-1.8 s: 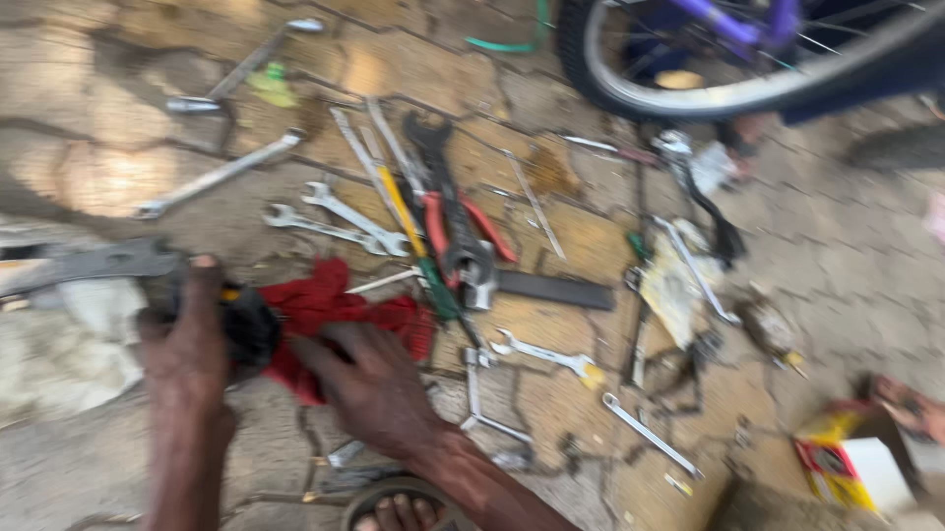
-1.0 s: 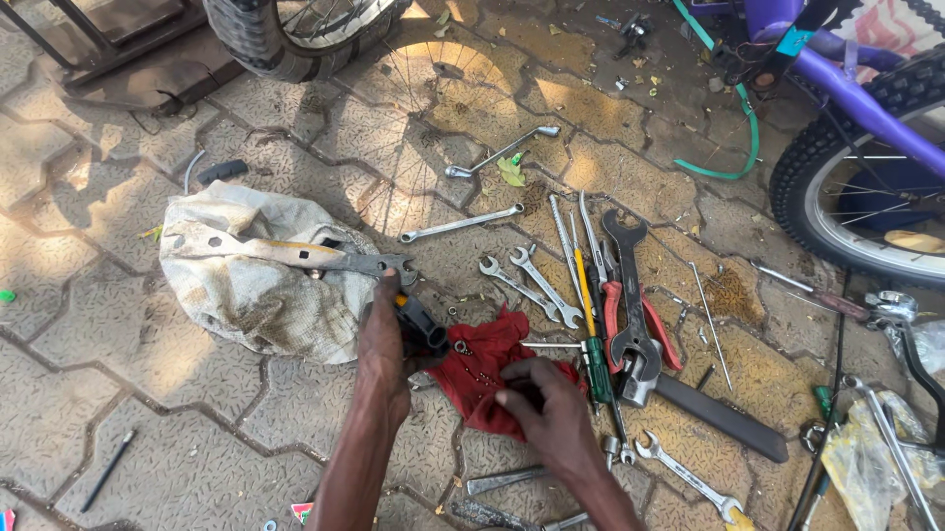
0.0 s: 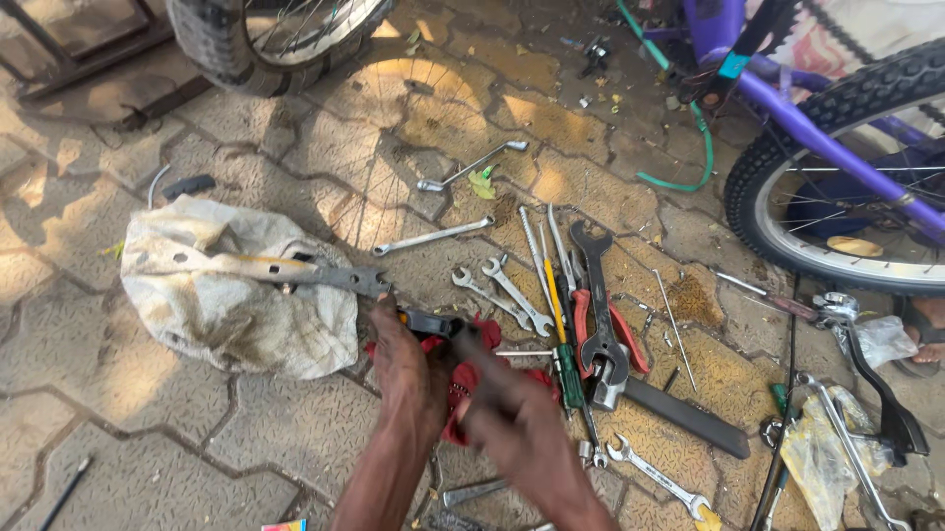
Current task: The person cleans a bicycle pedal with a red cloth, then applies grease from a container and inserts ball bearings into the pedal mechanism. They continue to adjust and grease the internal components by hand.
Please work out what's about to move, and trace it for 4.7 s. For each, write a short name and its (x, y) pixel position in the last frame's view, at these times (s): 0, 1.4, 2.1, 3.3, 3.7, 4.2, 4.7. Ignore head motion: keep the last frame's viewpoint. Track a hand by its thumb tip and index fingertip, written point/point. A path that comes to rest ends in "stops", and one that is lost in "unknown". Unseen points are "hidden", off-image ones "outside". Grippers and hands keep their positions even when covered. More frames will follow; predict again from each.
black bicycle pedal: (431, 324) (543, 313) stops
red cloth: (475, 381) (457, 375) (458, 372) (460, 379) (461, 393) stops
left hand: (374, 297)/(393, 292) (402, 342)/(400, 339) (403, 337)/(400, 335) (413, 326)/(422, 330) (433, 350)/(428, 338) (430, 358)/(428, 336) (431, 351)/(419, 336)
right hand: (474, 414)/(462, 338) (463, 349)/(458, 340) (455, 370)/(446, 349) (466, 361)/(466, 353) (439, 357)/(439, 345) (440, 355)/(440, 349) (449, 356)/(441, 339)

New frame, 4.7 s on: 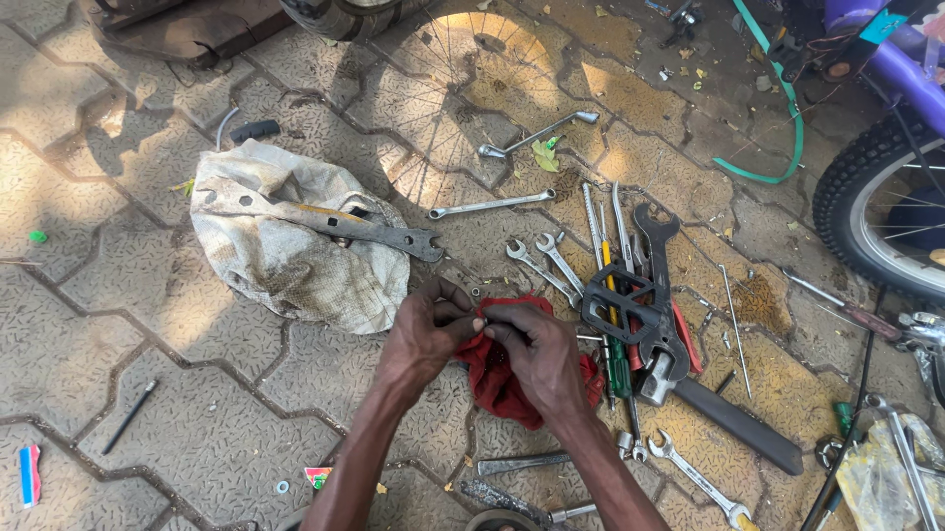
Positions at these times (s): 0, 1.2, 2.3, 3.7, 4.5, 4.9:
red cloth: (505, 369) (516, 355) (487, 369) (492, 319) (439, 345) (454, 349)
left hand: (479, 325)/(468, 308) (467, 326)/(451, 304) (475, 302)/(480, 316) (472, 279)/(470, 288) (469, 251)/(485, 220) (475, 293)/(507, 276)
right hand: (497, 332)/(490, 313) (563, 306)/(548, 283) (513, 331)/(492, 326) (589, 276)/(585, 284) (492, 398)/(485, 405) (505, 322)/(485, 311)

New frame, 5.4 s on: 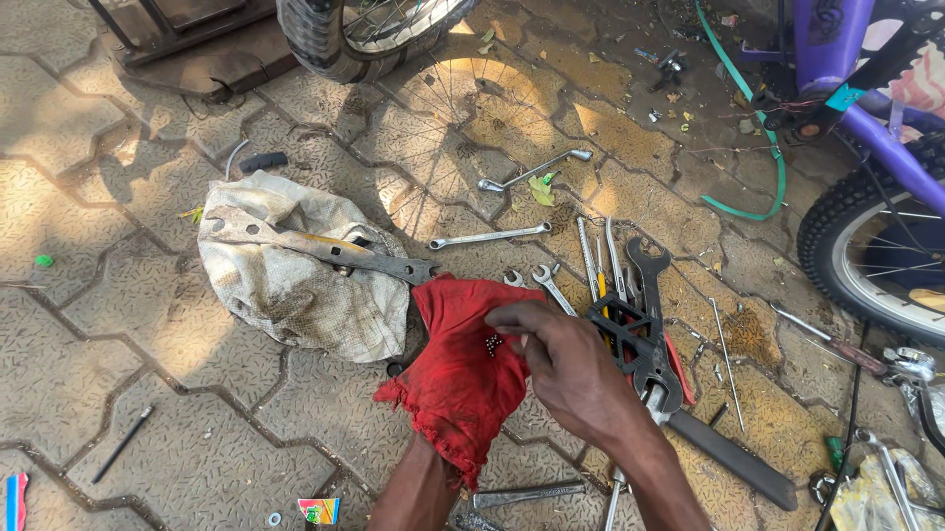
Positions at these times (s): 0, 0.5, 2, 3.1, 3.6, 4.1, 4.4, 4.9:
red cloth: (461, 369) (462, 373) (466, 348) (464, 355) (473, 360) (463, 352) (474, 359) (469, 356)
left hand: (479, 315)/(504, 302) (485, 318)/(508, 306) (492, 297)/(505, 320) (496, 310)/(507, 308) (485, 302)/(504, 315) (467, 312)/(481, 318) (466, 299)/(492, 317) (478, 318)/(490, 316)
right hand: (529, 347)/(495, 322) (506, 338)/(499, 313) (559, 342)/(550, 332) (558, 358)/(543, 346) (549, 358)/(534, 354) (516, 376)/(508, 365) (534, 376)/(525, 360) (541, 372)/(531, 366)

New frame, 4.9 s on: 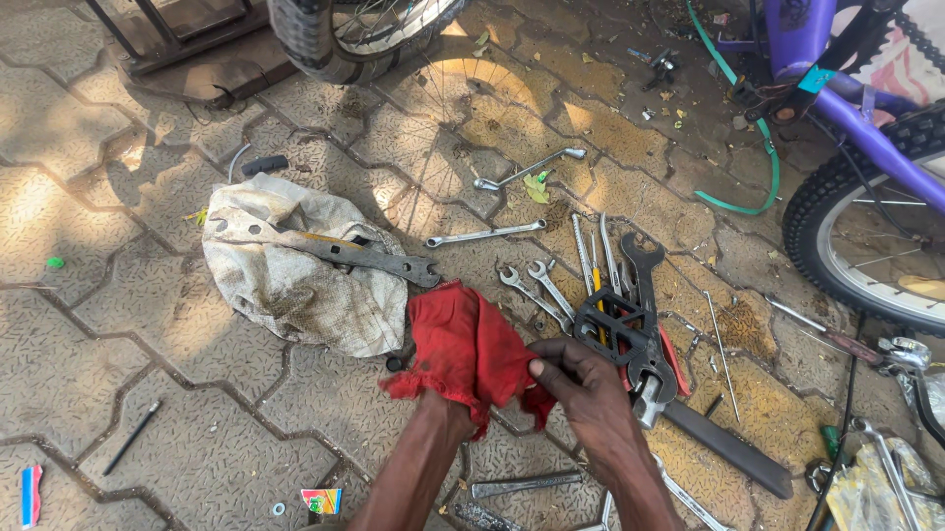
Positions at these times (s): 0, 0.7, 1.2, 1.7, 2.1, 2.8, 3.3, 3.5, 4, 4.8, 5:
black bicycle pedal: (611, 324) (611, 324) (611, 324) (611, 324) (611, 324) (611, 324) (611, 324) (611, 324) (611, 324) (603, 314) (569, 327)
red cloth: (467, 351) (464, 355) (474, 341) (470, 255) (395, 227) (413, 276) (476, 340) (488, 362) (469, 339) (482, 354) (477, 358)
small steel ball bearings: (483, 324) (489, 324) (540, 335) hidden hidden hidden hidden (596, 371) (555, 374) (491, 377) (491, 377)
left hand: (475, 314)/(487, 311) (497, 310)/(512, 288) (471, 305)/(499, 280) (508, 225)/(504, 223) (380, 127)/(418, 162) (385, 258)/(425, 250) (443, 336)/(457, 330) (463, 366)/(465, 352) (423, 355)/(430, 358) (416, 317)/(405, 303) (416, 314)/(417, 306)
right hand: (537, 366)/(527, 360) (516, 327)/(510, 299) (584, 330)/(553, 304) (587, 339)/(575, 327) (540, 378)/(537, 378) (534, 393)/(525, 392) (567, 384)/(558, 383) (566, 375)/(559, 370) (505, 389)/(497, 376) (573, 355)/(631, 280) (557, 391)/(593, 287)

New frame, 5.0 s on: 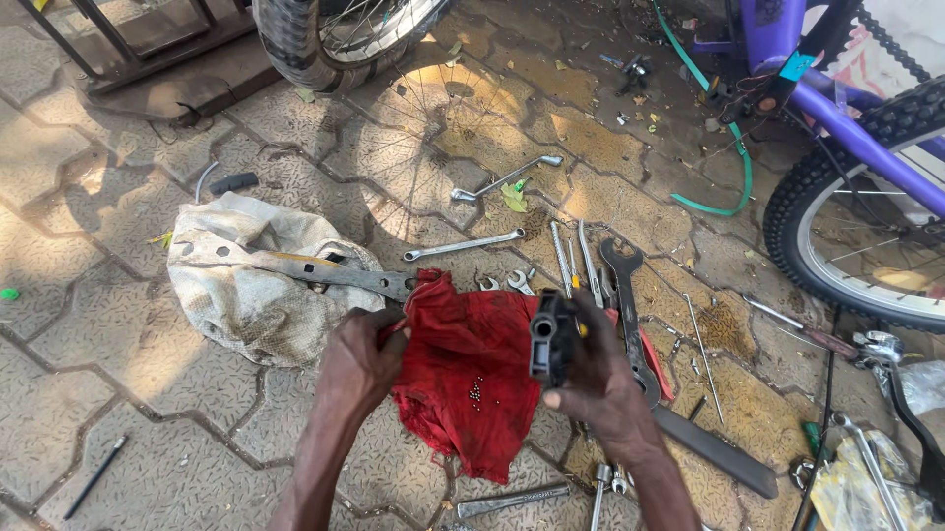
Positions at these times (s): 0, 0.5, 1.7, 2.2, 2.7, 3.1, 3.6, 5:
black bicycle pedal: (554, 338) (455, 363) (396, 319) (396, 332) (384, 324) (389, 333) (390, 321) (408, 323)
red cloth: (464, 372) (480, 403) (467, 363) (476, 357) (468, 356) (474, 357) (468, 356) (460, 365)
left hand: (400, 329)/(402, 321) (393, 298)/(445, 347) (376, 325)/(385, 313) (380, 320)/(382, 327) (372, 319)/(364, 321) (381, 317)/(375, 320) (367, 304)/(378, 311) (394, 340)/(409, 305)
right hand: (544, 403)/(576, 296) (484, 416)/(457, 325) (461, 359)/(465, 347) (420, 381)/(420, 355) (421, 356)/(415, 341) (431, 381)/(416, 360) (457, 363)/(458, 347) (486, 364)/(474, 350)

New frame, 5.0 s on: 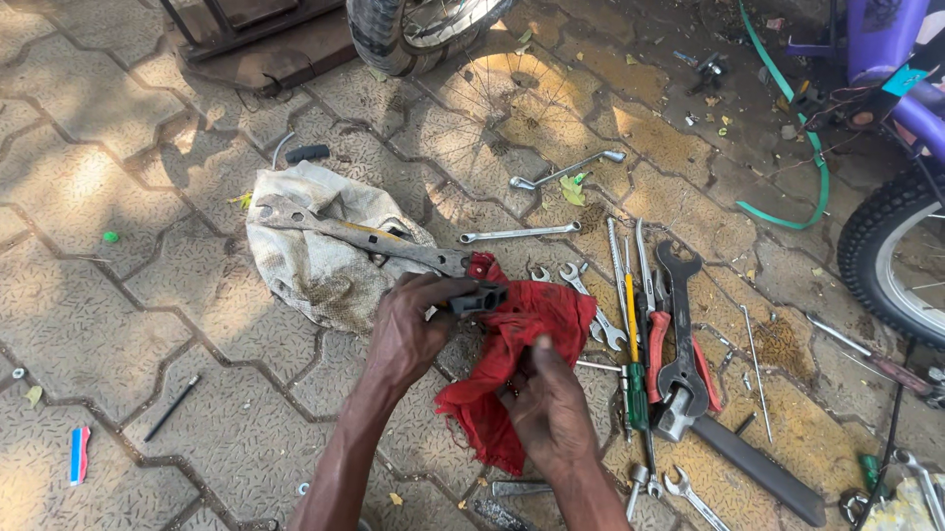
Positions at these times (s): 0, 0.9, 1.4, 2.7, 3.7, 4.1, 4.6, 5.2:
black bicycle pedal: (470, 301) (459, 302) (461, 300) (461, 293) (459, 293) (454, 296) (439, 284) (381, 248)
left hand: (452, 316)/(470, 284) (439, 323)/(466, 295) (437, 323)/(459, 302) (469, 268)/(446, 273) (441, 252)/(454, 258) (431, 246)/(451, 269) (398, 259)/(439, 254) (339, 216)/(376, 212)
right hand: (541, 351)/(528, 335) (467, 336)/(484, 319) (488, 340)/(485, 325) (476, 338)/(467, 351) (479, 334)/(468, 341) (489, 348)/(485, 343) (522, 344)/(523, 373) (436, 403)/(439, 378)

